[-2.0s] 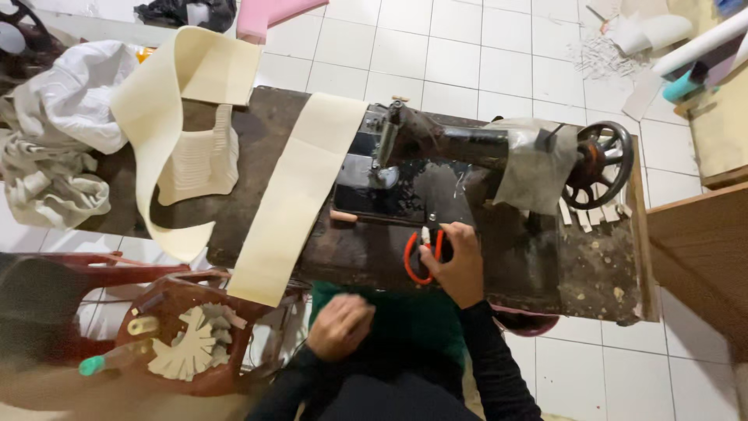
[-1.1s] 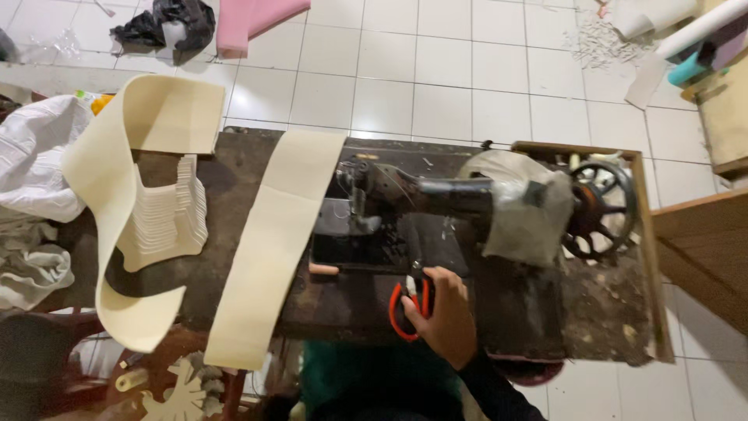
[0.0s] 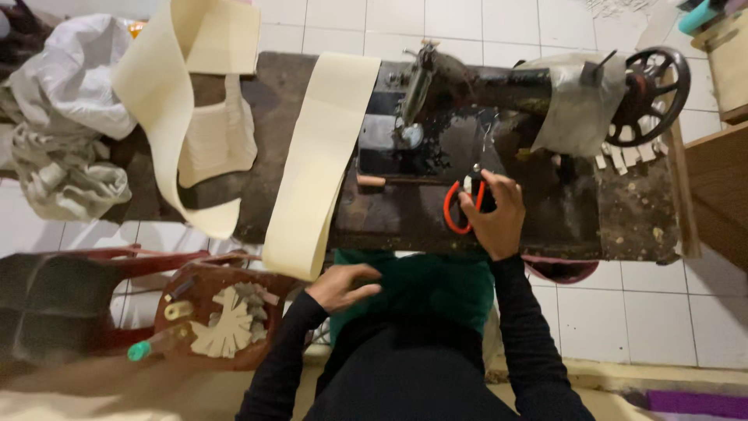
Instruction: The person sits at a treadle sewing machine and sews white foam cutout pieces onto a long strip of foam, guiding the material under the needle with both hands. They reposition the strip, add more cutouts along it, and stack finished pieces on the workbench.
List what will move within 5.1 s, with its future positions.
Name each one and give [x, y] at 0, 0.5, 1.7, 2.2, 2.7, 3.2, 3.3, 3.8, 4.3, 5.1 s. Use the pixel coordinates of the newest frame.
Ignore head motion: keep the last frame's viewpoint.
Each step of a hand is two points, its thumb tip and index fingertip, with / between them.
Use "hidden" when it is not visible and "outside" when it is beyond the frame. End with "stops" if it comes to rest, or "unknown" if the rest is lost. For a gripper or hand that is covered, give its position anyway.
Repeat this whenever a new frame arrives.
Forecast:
long cream foam strip: [320, 164] [324, 149] [329, 144] [329, 144] [329, 144] [329, 144] [329, 144] [329, 144] [329, 144] [339, 160]
thin white sewing thread: hidden hidden [400, 149] [405, 149] [399, 145] [393, 156] [390, 155] [401, 148] [411, 162] [425, 159]
left hand: [372, 292]/[373, 287] [336, 191]/[323, 169] [395, 168]/[399, 168] [388, 167]/[396, 166] [388, 170]/[388, 164] [376, 149]/[376, 152] [376, 141]/[375, 144] [373, 157]/[373, 144] [403, 214]/[419, 215] [344, 221]/[310, 187]
right hand: [464, 196]/[483, 173] [468, 194]/[489, 171] [416, 138]/[422, 131] [418, 156]/[426, 151] [697, 45]/[708, 28] [401, 146]/[418, 137] [408, 140]/[411, 135] [423, 154]/[418, 154] [430, 182]/[425, 193] [442, 180]/[435, 183]

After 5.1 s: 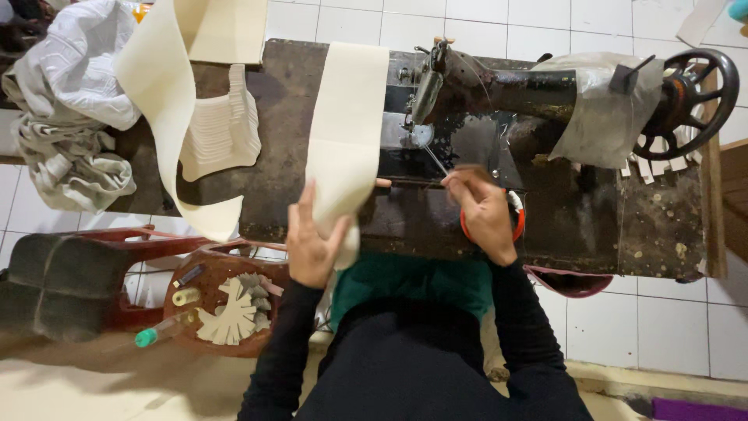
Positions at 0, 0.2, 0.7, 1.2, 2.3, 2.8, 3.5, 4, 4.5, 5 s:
long cream foam strip: [345, 158] [381, 185] [387, 207] [380, 192] outside [166, 383] [221, 301] stops
long cream foam strip: [158, 76] [158, 76] [158, 76] [158, 76] [158, 76] [158, 76] [158, 76] [223, 125] [329, 183] [422, 289]
thin white sewing thread: [435, 160] [424, 160] [415, 157] hidden [391, 163] [389, 167] [392, 163] [403, 169] [425, 178] [443, 171]
left hand: [348, 221]/[314, 184] [394, 261]/[378, 225] [398, 341]/[415, 316] [371, 202]/[343, 169] outside [84, 331]/[30, 329] [166, 209]/[136, 208] [193, 129]/[184, 116] [346, 222]/[350, 194] [374, 288]/[390, 295]
right hand: [452, 184]/[444, 186] [459, 180]/[447, 184] [404, 186]/[409, 171] [394, 203]/[402, 178] [348, 186]/[358, 191] [342, 194]/[355, 194] [347, 193]/[357, 196] [372, 201]/[373, 198] [429, 236]/[428, 228] [459, 216]/[478, 185]

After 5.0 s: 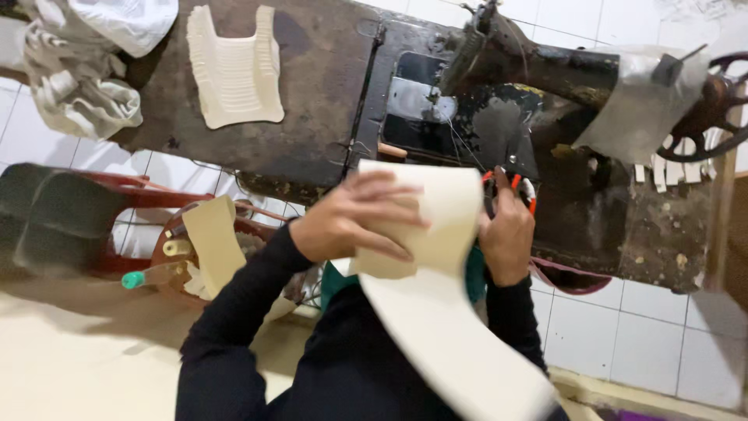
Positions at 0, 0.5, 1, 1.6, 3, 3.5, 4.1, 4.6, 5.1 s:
long cream foam strip: [427, 263] [411, 152] [407, 187] [396, 182] [423, 146] [423, 146] [392, 186] [395, 198] [398, 211]
red-handled scissors: [514, 185] [514, 185] [514, 185] [514, 185] [514, 185] [514, 185] [548, 198] [542, 195] [542, 195]
thin white sewing thread: [465, 146] [474, 146] [482, 145] [448, 141] [448, 141] [448, 141] [448, 141] [445, 129] [452, 121]
left hand: [381, 253]/[397, 261] [374, 99]/[371, 84] [386, 269]/[421, 275] [373, 234]/[400, 210] [324, 278]/[321, 281] [377, 217]/[378, 217] [397, 218]/[381, 194] [407, 169]/[405, 137] [405, 165]/[403, 157]
right hand: [474, 196]/[497, 167] [468, 189]/[477, 189] [521, 182]/[513, 196] [421, 210]/[432, 193] [456, 282]/[460, 285] [481, 261]/[478, 253] [480, 180]/[502, 154] [447, 130]/[456, 130] [441, 138]/[448, 138]

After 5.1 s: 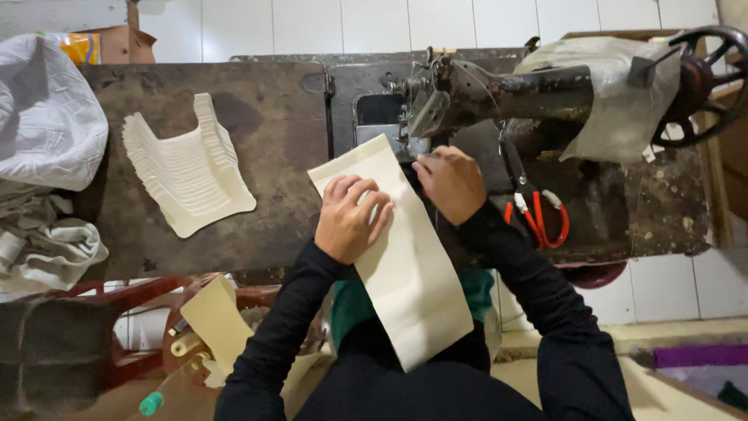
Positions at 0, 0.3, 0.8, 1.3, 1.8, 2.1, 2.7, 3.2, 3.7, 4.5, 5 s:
long cream foam strip: [394, 251] [396, 250] [391, 250] [392, 249] [392, 247] [399, 239] [402, 231] stops
stack of white foam cutouts: [191, 173] [191, 173] [191, 173] [191, 173] [191, 173] [191, 173] [171, 134] [150, 134] [181, 172] [153, 153] [148, 155]
left hand: [389, 207]/[384, 200] [388, 205]/[382, 185] [394, 201]/[386, 176] [394, 200]/[385, 174] [397, 205]/[393, 171] [295, 190]/[270, 155] [244, 120]/[163, 83] [71, 131]/[116, 112] [119, 166]/[175, 164] [187, 172]/[185, 161] [172, 175]/[155, 169]
right hand: [415, 165]/[423, 162] [434, 151]/[437, 148] [419, 156]/[426, 150] [443, 153]/[436, 143] [440, 146]/[440, 157] [410, 209]/[402, 170] [412, 201]/[407, 160] stops

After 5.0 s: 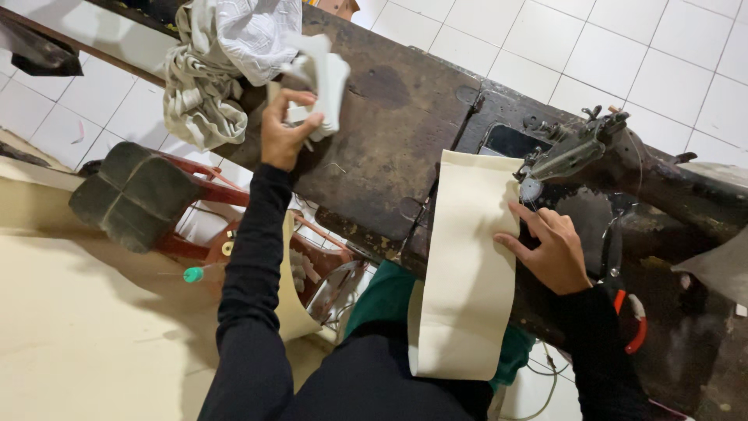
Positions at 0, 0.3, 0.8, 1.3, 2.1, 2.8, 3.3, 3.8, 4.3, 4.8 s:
stack of white foam cutouts: [318, 91] [373, 93] [372, 103] [371, 117] [350, 114] [357, 114] [350, 104] [347, 109] [350, 102] [349, 100]
single white foam cutout: hidden hidden [297, 100] [297, 100] [296, 104] [343, 91] hidden hidden hidden hidden
left hand: [320, 116]/[311, 106] [342, 112]/[340, 98] [384, 150]/[357, 112] [337, 117]/[316, 104] [300, 99]/[303, 91] [343, 87]/[344, 79] [327, 125]/[299, 102] [353, 136]/[303, 90] [354, 132]/[315, 93] [399, 157]/[398, 137]
right hand: [497, 240]/[511, 203] [499, 239]/[513, 203] [498, 240]/[512, 202] [498, 239]/[512, 214] [385, 135]/[338, 103] [376, 129]/[370, 118] [353, 123]/[349, 102] [347, 165]/[340, 101] [427, 227]/[427, 191] [541, 248]/[563, 226]

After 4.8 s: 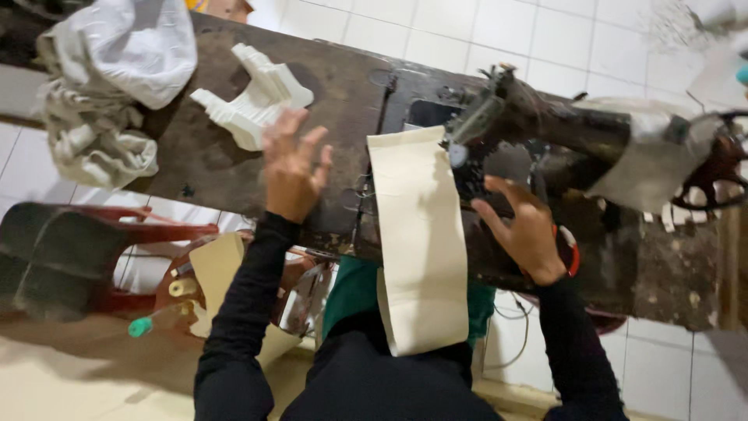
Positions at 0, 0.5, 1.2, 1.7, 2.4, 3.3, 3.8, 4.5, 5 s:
long cream foam strip: [421, 240] [426, 250] [422, 278] [414, 257] [403, 242] [406, 242] [413, 247] [409, 250] [393, 239]
single white foam cutout: hidden hidden hidden hidden hidden [310, 99] [435, 172] [432, 193] [434, 178]
left hand: [326, 151]/[321, 131] [392, 190]/[375, 143] [382, 214]/[399, 185] [427, 205]/[419, 182] [423, 201]/[423, 177] [295, 132]/[290, 125] [427, 204]/[424, 183] [391, 186]/[379, 137] [378, 187]/[382, 151]
right hand: [475, 206]/[489, 181] [435, 200]/[448, 187] [503, 182]/[488, 175] [518, 172]/[502, 177] [446, 184]/[444, 167] [436, 191]/[441, 168] [443, 195]/[442, 168] [434, 221]/[432, 194] [433, 208]/[435, 193]

